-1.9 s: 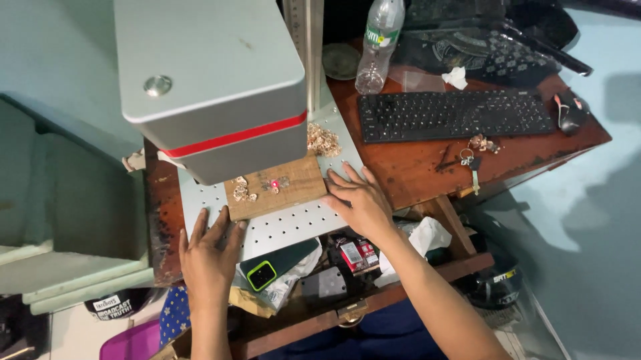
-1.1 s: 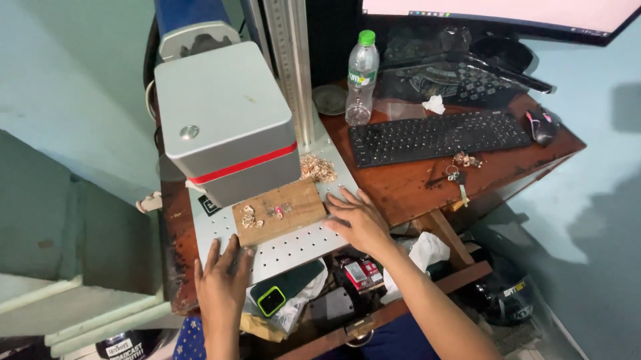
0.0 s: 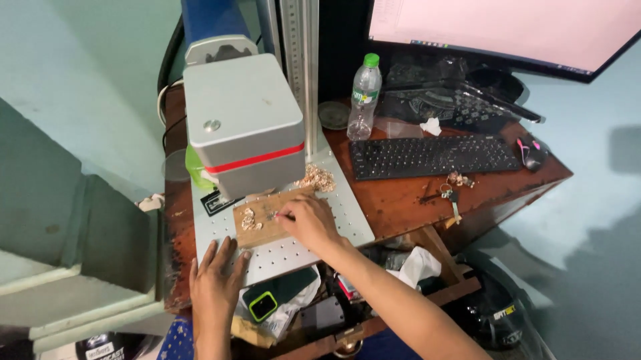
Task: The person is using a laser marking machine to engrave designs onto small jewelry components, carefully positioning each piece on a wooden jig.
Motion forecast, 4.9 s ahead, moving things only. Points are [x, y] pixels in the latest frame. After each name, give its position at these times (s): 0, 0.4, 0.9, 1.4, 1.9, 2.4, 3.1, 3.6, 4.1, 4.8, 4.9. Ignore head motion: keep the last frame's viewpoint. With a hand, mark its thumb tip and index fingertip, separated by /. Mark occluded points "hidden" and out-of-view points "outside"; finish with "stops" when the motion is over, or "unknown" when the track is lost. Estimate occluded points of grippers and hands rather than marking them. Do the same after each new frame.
small gold jewelry piece: hidden hidden hidden [285, 254] [282, 267] [287, 261] [279, 244] [280, 225] [277, 218] stops
left hand: [247, 256]/[234, 241] [246, 256]/[234, 243] [243, 259]/[229, 240] [286, 261]/[285, 250] [286, 274]/[292, 281] [287, 269]/[290, 271] [278, 253]/[278, 245] [260, 252]/[261, 239] [264, 253]/[266, 243] stops
right hand: [278, 220]/[281, 218] [301, 189]/[300, 184] [258, 231]/[262, 231] [289, 252]/[290, 257] [294, 266]/[278, 262] [294, 264]/[289, 260] [283, 245]/[281, 247] [278, 224]/[281, 225] [275, 218]/[276, 219] [275, 211]/[275, 210] [275, 213]/[274, 209]

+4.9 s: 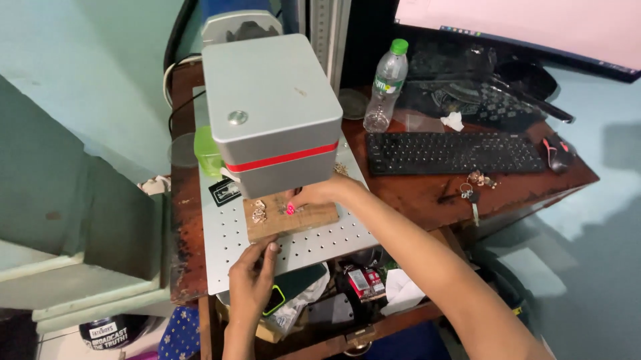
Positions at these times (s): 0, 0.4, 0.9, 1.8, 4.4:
left hand: [275, 247]/[278, 237] [256, 247]/[241, 228] [263, 247]/[246, 228] [265, 246]/[249, 231] [253, 258]/[240, 235]
right hand: [289, 204]/[289, 200] [326, 197]/[329, 188] [336, 226]/[338, 199] [340, 223]/[339, 199] [337, 227]/[335, 195]

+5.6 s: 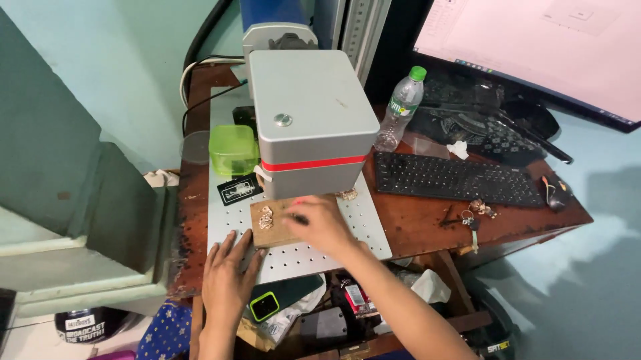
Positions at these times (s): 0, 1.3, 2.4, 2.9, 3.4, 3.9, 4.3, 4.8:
small gold jewelry piece: hidden hidden hidden hidden [277, 222] [281, 230] stops
left hand: [263, 252]/[248, 229] [261, 254]/[249, 230] [262, 254]/[252, 230] [262, 256]/[247, 231] [285, 245]/[275, 220] [277, 238]/[279, 239] [282, 243]/[285, 244] [285, 243]/[287, 243]
right hand: [284, 223]/[280, 215] [269, 225]/[270, 221] [267, 231]/[260, 227] [272, 229]/[269, 228] [284, 218]/[280, 221] [297, 228]/[289, 224] [289, 242]/[285, 236] [291, 239]/[286, 233]

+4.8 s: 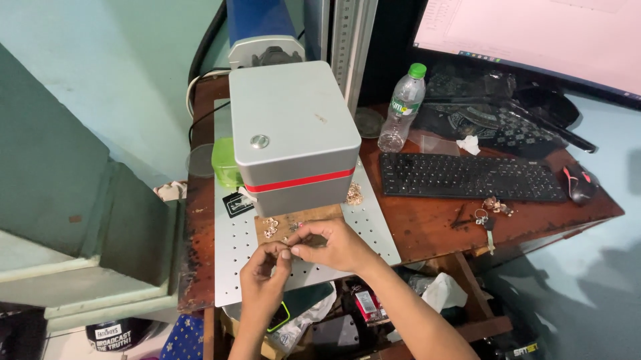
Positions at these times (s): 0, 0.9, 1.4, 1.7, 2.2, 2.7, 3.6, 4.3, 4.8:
wooden jig block: [298, 223] [298, 223] [298, 223] [298, 223] [298, 223] [298, 223] [306, 229] stops
small gold jewelry piece: [287, 245] [303, 235] [302, 227] stops
left hand: [288, 254]/[291, 253] [258, 240]/[261, 234] [258, 240]/[262, 235] [257, 239]/[262, 235] [255, 240]/[261, 235] [278, 267]/[246, 234] [278, 260]/[260, 238] [274, 261]/[258, 239] [289, 253]/[287, 231]
right hand: [294, 250]/[289, 244] [307, 237]/[303, 238] [302, 229]/[301, 230] [303, 231]/[305, 229] [304, 229]/[305, 231] [350, 240]/[355, 206] [350, 243]/[349, 223] [351, 244]/[351, 223] [311, 227]/[302, 219]

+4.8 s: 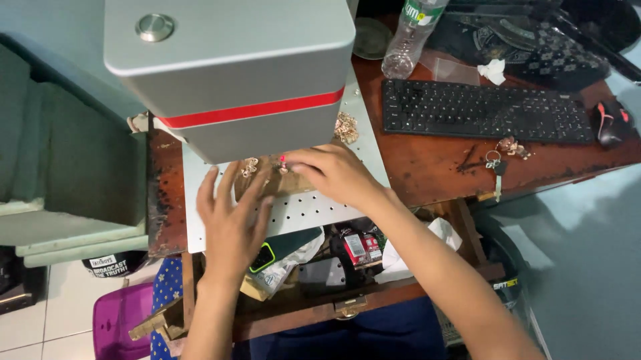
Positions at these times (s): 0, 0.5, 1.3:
left hand: [269, 198]/[265, 173] [288, 193]/[284, 177] [217, 194]/[211, 178]
right hand: [295, 168]/[284, 159] [282, 161]/[277, 154] [281, 162]/[275, 171]

